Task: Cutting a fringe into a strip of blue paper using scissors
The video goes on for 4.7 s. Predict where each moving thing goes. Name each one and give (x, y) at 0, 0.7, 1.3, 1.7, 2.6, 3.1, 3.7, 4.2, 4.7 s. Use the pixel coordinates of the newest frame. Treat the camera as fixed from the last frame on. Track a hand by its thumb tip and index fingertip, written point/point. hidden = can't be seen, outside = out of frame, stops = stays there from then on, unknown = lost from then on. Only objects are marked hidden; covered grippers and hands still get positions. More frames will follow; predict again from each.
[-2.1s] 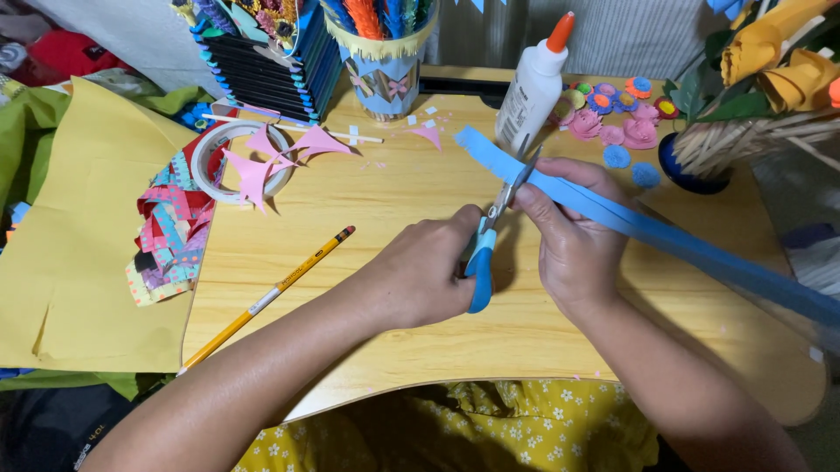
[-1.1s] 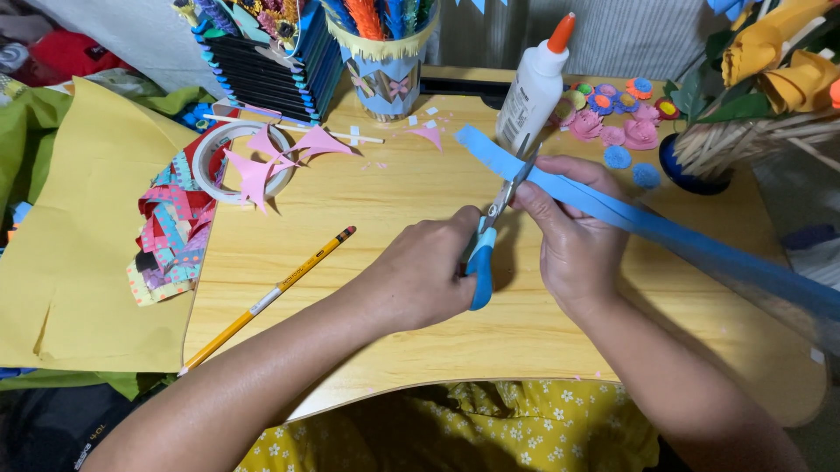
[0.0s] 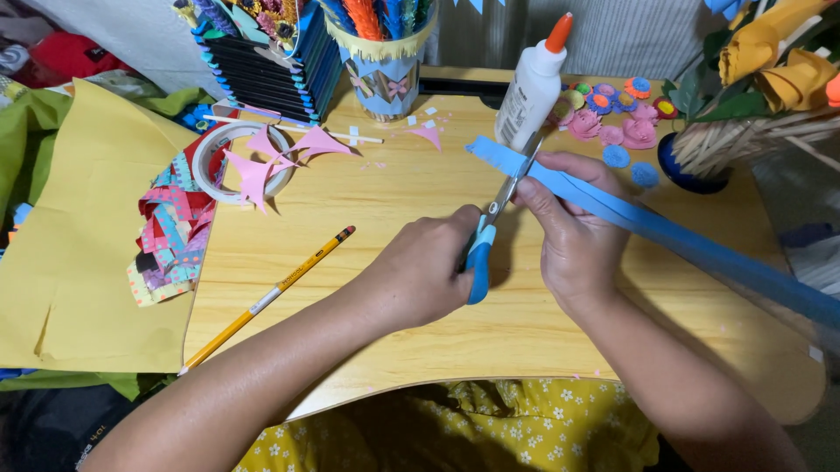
blue paper strip: (638, 219) (633, 219) (629, 209) (609, 198) (610, 204) (612, 205) (612, 206) (621, 208) (614, 209)
right hand: (525, 180)/(548, 153) (533, 178)/(549, 153) (543, 179)/(546, 166) (545, 177)/(544, 165) (540, 178)/(545, 166) (542, 181)/(546, 169) (542, 180)/(546, 168) (541, 180)/(545, 170) (543, 182)/(551, 172)

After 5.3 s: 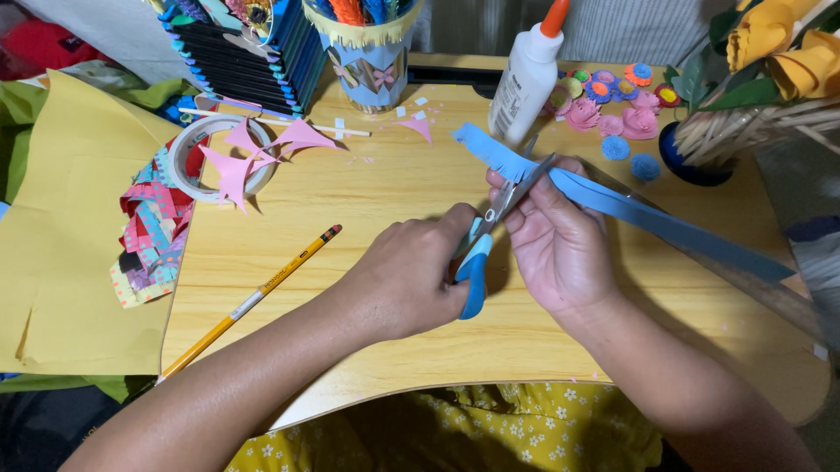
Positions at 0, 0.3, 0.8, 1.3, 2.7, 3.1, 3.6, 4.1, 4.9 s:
right hand: (536, 179)/(544, 165) (535, 177)/(544, 165) (535, 180)/(544, 168) (526, 181)/(539, 173) (525, 182)/(540, 170) (524, 180)/(540, 171) (517, 175)/(534, 172) stops

